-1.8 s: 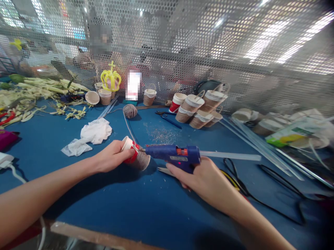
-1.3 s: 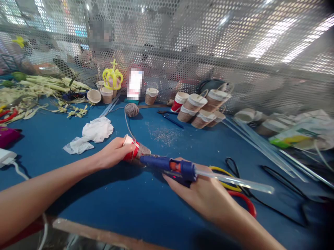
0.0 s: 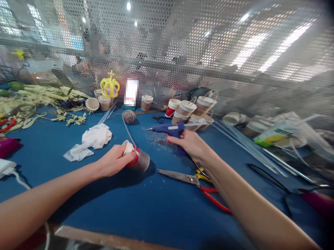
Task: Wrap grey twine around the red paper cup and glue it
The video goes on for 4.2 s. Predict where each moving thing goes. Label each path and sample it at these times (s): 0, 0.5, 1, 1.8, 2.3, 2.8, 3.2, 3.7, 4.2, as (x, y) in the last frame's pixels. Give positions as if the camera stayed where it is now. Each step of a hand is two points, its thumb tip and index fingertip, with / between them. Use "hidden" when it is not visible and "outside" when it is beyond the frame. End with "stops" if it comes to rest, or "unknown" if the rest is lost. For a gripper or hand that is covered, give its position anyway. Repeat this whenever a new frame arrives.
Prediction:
red paper cup wrapped in twine: (136, 157) (138, 158) (138, 159) (139, 162) (140, 161) (140, 161) (140, 160) (138, 148) (136, 157)
blue hot glue gun: (171, 131) (155, 133) hidden hidden (163, 134) stops
left hand: (134, 154)/(132, 163) (137, 157)/(129, 166) (135, 149)/(136, 155) (136, 152)/(137, 156) (137, 155)/(138, 161) (138, 156)/(137, 163) (137, 157)/(136, 165) (135, 144)/(138, 147) (138, 148)/(135, 154)
right hand: (165, 138)/(168, 140) (154, 132)/(154, 136) (142, 132)/(143, 136) (146, 130)/(146, 135) (143, 134)/(143, 140) (139, 139)/(140, 145) (139, 138)/(139, 147) (141, 149)/(141, 139) (139, 166)/(141, 147)

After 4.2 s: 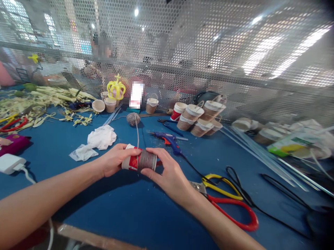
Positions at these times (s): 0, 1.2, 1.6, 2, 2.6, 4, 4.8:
red paper cup wrapped in twine: (140, 160) (137, 158) (134, 157) (134, 158) (134, 158) (138, 160) (139, 161)
blue hot glue gun: (169, 139) (184, 142) (172, 166) (170, 170) (171, 171) (176, 164) (176, 156)
left hand: (142, 151)/(140, 157) (138, 150)/(137, 155) (137, 150)/(136, 154) (138, 150)/(138, 155) (138, 151)/(139, 156) (140, 153)/(136, 162) (137, 157)/(135, 165)
right hand: (143, 169)/(145, 150) (175, 152)/(178, 155) (168, 171)/(165, 174) (166, 174)/(165, 177) (168, 175)/(167, 178) (171, 170)/(170, 176) (169, 166)/(186, 184)

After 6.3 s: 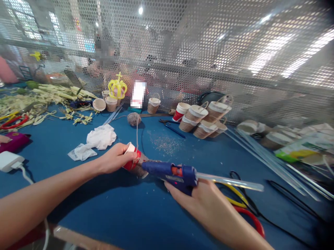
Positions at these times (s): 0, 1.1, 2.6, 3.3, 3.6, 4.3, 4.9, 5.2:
red paper cup wrapped in twine: (136, 160) (138, 161) (140, 164) (142, 166) (142, 166) (143, 164) (135, 150) (138, 152)
blue hot glue gun: (174, 174) (178, 162) hidden hidden (172, 139) stops
ball of grey twine: (134, 119) (134, 119) (132, 120) (128, 119) stops
left hand: (138, 157)/(144, 164) (138, 155)/(138, 164) (141, 153)/(139, 160) (142, 156)/(141, 162) (141, 158)/(140, 163) (141, 159)/(138, 165) (132, 139)/(135, 143) (140, 154)/(143, 149)
right hand: (170, 179)/(169, 184) (170, 169)/(179, 180) (149, 132)/(149, 137) (149, 132)/(150, 139) (147, 135)/(148, 140) (141, 142)/(144, 150) (140, 145)/(140, 138) (145, 152)/(145, 142)

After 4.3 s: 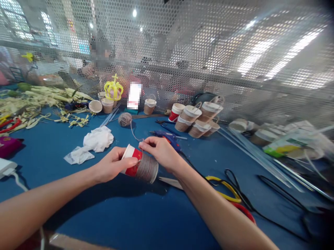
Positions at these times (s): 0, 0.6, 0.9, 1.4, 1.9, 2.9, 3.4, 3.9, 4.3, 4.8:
red paper cup wrapped in twine: (141, 165) (132, 152) (136, 153) (137, 155) (137, 155) (134, 155) (135, 161) stops
blue hot glue gun: (170, 138) (170, 138) (170, 138) (170, 138) (170, 138) (170, 138) (170, 138) (170, 138) (170, 137) (183, 130)
left hand: (139, 160)/(136, 166) (129, 140)/(132, 144) (138, 155)/(141, 149) (138, 161)/(141, 154) (138, 164)/(141, 156) (135, 141)/(137, 152) (139, 154)/(136, 159) (134, 153)/(134, 159) stops
right hand: (139, 143)/(141, 151) (138, 147)/(138, 139) (142, 152)/(142, 143) (141, 158)/(143, 146) (141, 158)/(143, 146) (139, 165)/(144, 144) (138, 169)/(141, 151) (145, 158)/(145, 149) (171, 141)/(173, 141) (179, 144)/(183, 145)

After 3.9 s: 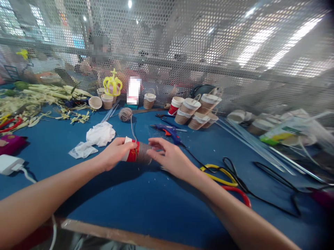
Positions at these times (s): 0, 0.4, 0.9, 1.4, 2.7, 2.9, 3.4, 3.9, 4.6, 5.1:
blue hot glue gun: (170, 132) (170, 130) (184, 121) (176, 147) (170, 164) (169, 167) (169, 167) (171, 163) (174, 160) (172, 163)
left hand: (137, 145)/(137, 151) (137, 147)/(136, 155) (137, 147)/(137, 153) (133, 145)/(133, 150) (136, 148)/(139, 155) (136, 146)/(139, 154) (137, 147)/(140, 155) (138, 149)/(145, 154) (138, 149)/(141, 157) (137, 150)/(142, 158)
right hand: (147, 149)/(147, 141) (171, 134)/(173, 133) (180, 135)/(183, 136) (166, 158)/(166, 162) (164, 169)/(166, 171) (163, 171)/(165, 174) (166, 172)/(167, 175) (169, 166)/(165, 172) (169, 164)/(167, 170) (169, 167)/(169, 173)

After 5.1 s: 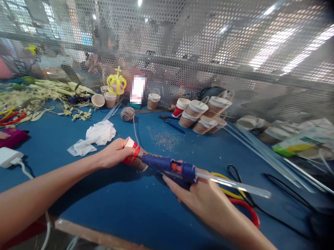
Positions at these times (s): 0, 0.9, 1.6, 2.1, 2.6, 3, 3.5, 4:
blue hot glue gun: (173, 169) (174, 168) (177, 161) (179, 161) (173, 170) (172, 171) (178, 158) (178, 159)
right hand: (169, 173)/(168, 180) (170, 173)/(167, 176) (169, 169)/(170, 176) (167, 170)/(189, 196) (168, 177)/(169, 182) (169, 178)/(166, 182) (168, 167)/(183, 186) (167, 167)/(186, 191)

